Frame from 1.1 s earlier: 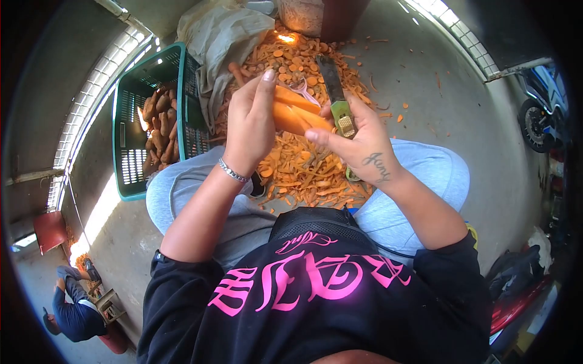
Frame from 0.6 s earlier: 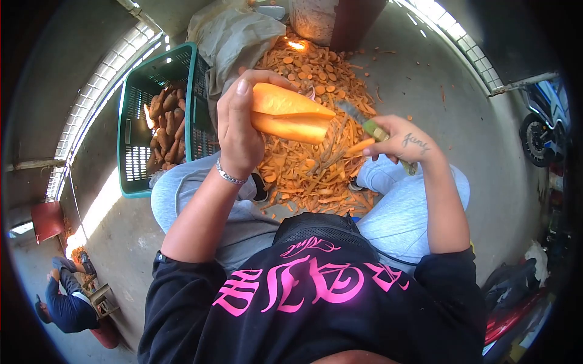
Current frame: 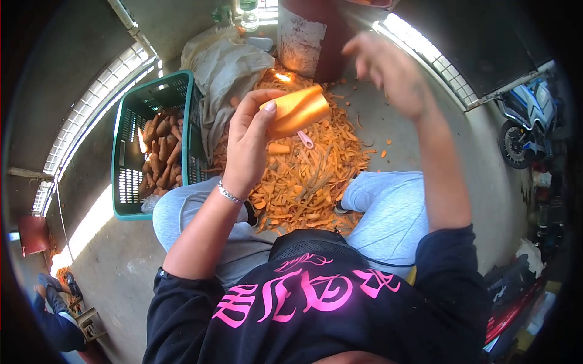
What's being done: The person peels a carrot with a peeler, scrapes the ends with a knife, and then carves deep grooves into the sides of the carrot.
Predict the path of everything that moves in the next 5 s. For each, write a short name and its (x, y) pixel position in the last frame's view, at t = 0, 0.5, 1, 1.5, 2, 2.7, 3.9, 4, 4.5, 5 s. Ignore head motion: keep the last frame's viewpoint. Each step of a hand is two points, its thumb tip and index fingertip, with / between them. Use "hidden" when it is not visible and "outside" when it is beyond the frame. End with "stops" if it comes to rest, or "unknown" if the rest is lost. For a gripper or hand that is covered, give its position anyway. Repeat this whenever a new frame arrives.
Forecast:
large peeled carrot: (297, 110) (302, 134) (300, 138) (297, 137) (303, 144) (305, 145) (309, 148) (308, 147) stops
green-handled knife: (354, 154) (353, 157) (349, 156) (348, 149) (352, 157) (352, 156) (355, 167) (354, 166) (354, 163) (350, 165)
left hand: (269, 100)/(283, 94) (290, 121)/(298, 109) (292, 123)/(299, 112) (291, 124)/(297, 115) (296, 128)/(304, 121) (299, 129)/(306, 123) (305, 131)/(308, 124) (303, 130)/(307, 123) (300, 128)/(304, 120) (295, 125)/(302, 117)
right hand: (362, 38)/(347, 52) (355, 166)/(359, 152) (351, 164)/(357, 154) (351, 156)/(358, 142) (354, 165)/(359, 155) (352, 165)/(357, 155) (363, 167)/(335, 145) (360, 167)/(333, 144) (362, 168)/(334, 141) (354, 168)/(328, 141)

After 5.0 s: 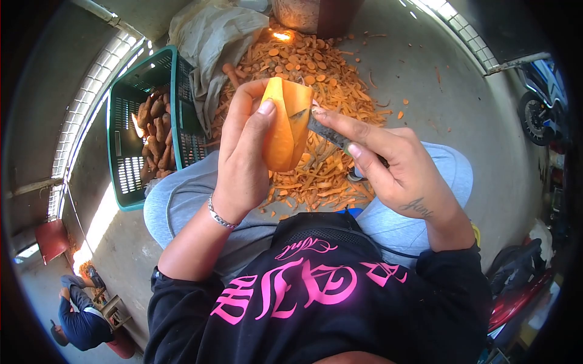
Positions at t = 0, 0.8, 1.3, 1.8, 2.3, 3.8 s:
large peeled carrot: (286, 124) (264, 112) (270, 106) (261, 99) (314, 129) outside
green-handled knife: (355, 149) (311, 156) (321, 154) (341, 133) (364, 106) outside
left hand: (266, 99)/(283, 84) (239, 104)/(244, 79) (261, 108)/(242, 71) (232, 83)/(266, 76) (310, 150)/(314, 91) (290, 123)/(266, 82)
right hand: (361, 153)/(322, 116) (315, 158)/(293, 117) (328, 149)/(301, 116) (348, 138)/(331, 94) (343, 113)/(330, 110) outside

